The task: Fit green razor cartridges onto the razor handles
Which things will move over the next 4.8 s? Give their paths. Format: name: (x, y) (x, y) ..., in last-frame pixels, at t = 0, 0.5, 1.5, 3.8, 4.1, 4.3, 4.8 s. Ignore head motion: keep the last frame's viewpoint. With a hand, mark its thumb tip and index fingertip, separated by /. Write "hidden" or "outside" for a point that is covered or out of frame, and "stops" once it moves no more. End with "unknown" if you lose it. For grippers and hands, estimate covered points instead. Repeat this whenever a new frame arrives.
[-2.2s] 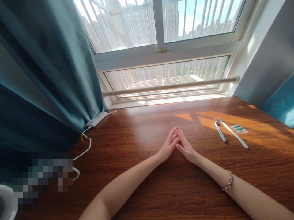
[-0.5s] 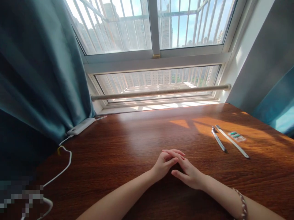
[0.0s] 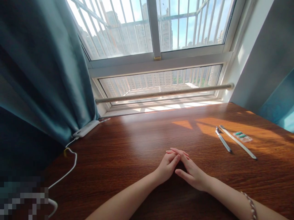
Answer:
clear case of green cartridges: (242, 137) (242, 137) (242, 137) (243, 135) (241, 134) (240, 135) (214, 140)
left hand: (181, 155)/(190, 159) (181, 156)/(190, 158) (181, 156)/(191, 157) (138, 139)/(140, 142) (152, 140)/(152, 143) (183, 142)/(185, 143) (220, 155)/(210, 141)
right hand: (176, 172)/(172, 150) (176, 171)/(172, 150) (177, 170)/(173, 151) (237, 134)/(238, 131) (236, 135)/(239, 131) (237, 136)/(238, 130) (213, 144)/(214, 133)

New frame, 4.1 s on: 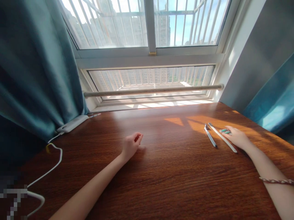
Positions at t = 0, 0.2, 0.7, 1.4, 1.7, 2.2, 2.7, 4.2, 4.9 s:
silver and black razor handle: (210, 137) (210, 137) (210, 137) (210, 137) (210, 137) (210, 137) (213, 136) (152, 144) (153, 143)
white toothbrush: (223, 137) (223, 137) (223, 137) (223, 137) (223, 137) (230, 139) (227, 137) (165, 147) (166, 142)
clear case of green cartridges: (226, 131) (225, 132) (203, 137) (169, 142) (173, 142) (175, 141) (177, 141) hidden (176, 141)
green razor cartridge: (206, 125) (206, 125) (206, 125) (206, 125) (206, 125) (206, 125) (207, 126) (154, 132) (156, 132)
left hand: (143, 136)/(143, 139) (173, 138)/(175, 139) (206, 149)/(198, 137) (171, 148)/(167, 137) (175, 147)/(172, 136) (193, 146)/(190, 137) (220, 147)/(218, 147) (154, 158)/(158, 154) (153, 157)/(158, 152)
right hand: (222, 132)/(225, 128) (223, 132)/(224, 128) (201, 140)/(203, 129) (208, 133)/(208, 130) (218, 131)/(219, 129) (220, 134)/(220, 131) (221, 134)/(219, 131) (168, 143)/(167, 142) (176, 147)/(172, 134)

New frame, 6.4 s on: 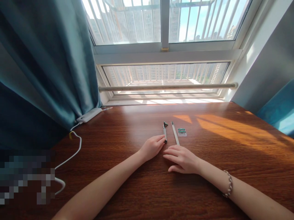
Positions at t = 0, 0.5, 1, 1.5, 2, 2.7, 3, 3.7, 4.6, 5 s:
silver and black razor handle: (165, 134) (165, 132) (165, 132) (165, 132) (165, 132) (164, 133) (164, 131) (153, 136) (154, 143) (154, 146)
green razor cartridge: (166, 123) (166, 122) (166, 122) (166, 122) (166, 122) (165, 122) (163, 122) (144, 127) (163, 133) (163, 135)
left hand: (163, 144)/(168, 140) (176, 197)/(186, 187) (174, 193)/(186, 185) unknown
right hand: (170, 172)/(164, 158) (176, 208)/(161, 186) (176, 204)/(161, 184) (174, 208)/(157, 184) (175, 209)/(157, 183) (162, 145)/(162, 136) (158, 144)/(160, 135) (162, 144)/(158, 138) (165, 141)/(164, 131) (164, 142)/(162, 133)

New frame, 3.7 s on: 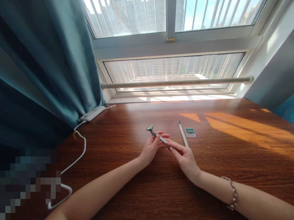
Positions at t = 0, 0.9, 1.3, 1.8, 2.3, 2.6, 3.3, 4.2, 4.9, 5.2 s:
silver and black razor handle: (160, 138) (162, 146) (162, 149) stops
green razor cartridge: (150, 128) (172, 135) (172, 138) (172, 139) (172, 139) (172, 140) (177, 134) (178, 132) (178, 144) (178, 149)
left hand: (161, 137)/(164, 134) (164, 138)/(167, 147) (165, 140)/(168, 152) (166, 141)/(168, 155) (167, 141)/(166, 155) (167, 141)/(165, 155) (167, 142)/(166, 155) (164, 140)/(167, 152) stops
right hand: (171, 148)/(166, 141) (174, 144)/(172, 133) (173, 145)/(170, 135) (174, 146)/(169, 136) (174, 146)/(169, 136) (173, 146)/(169, 136) (174, 145)/(169, 136) (180, 138)/(175, 127) (178, 145)/(171, 142) (180, 139)/(181, 140)

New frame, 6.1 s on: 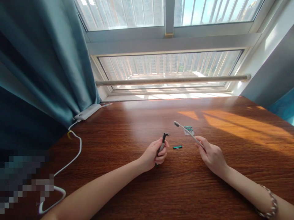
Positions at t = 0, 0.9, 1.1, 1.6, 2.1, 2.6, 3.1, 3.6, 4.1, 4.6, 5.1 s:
white toothbrush: (191, 135) (183, 139) (182, 140) (182, 141) (182, 141) (183, 138) (181, 141) (180, 145) (181, 144) (182, 142) (184, 141)
left hand: (162, 139)/(167, 147) (162, 139)/(166, 146) (162, 139)/(166, 146) (163, 139)/(167, 147) (163, 139)/(168, 146) (162, 138)/(167, 146) (162, 138)/(167, 145) (166, 142)/(168, 144) (167, 144)/(168, 144) (168, 146)/(168, 144) (167, 146)/(169, 138)
right hand: (198, 147)/(195, 140) (194, 150)/(191, 147) (194, 151)/(191, 149) (194, 151)/(191, 151) (194, 151)/(192, 151) (193, 150)/(192, 149) (192, 151)/(191, 151) (193, 153)/(191, 151) (193, 153)/(192, 151) (194, 153)/(192, 151) (196, 152)/(194, 151)

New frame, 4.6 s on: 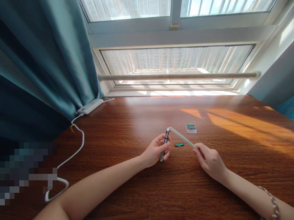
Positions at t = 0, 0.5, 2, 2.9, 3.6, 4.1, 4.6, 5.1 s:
silver and black razor handle: (165, 144) (164, 138) (162, 137) stops
left hand: (170, 143)/(170, 141) (169, 143)/(171, 135) (165, 139)/(168, 132) (163, 137)/(166, 129) (164, 138)/(166, 134) stops

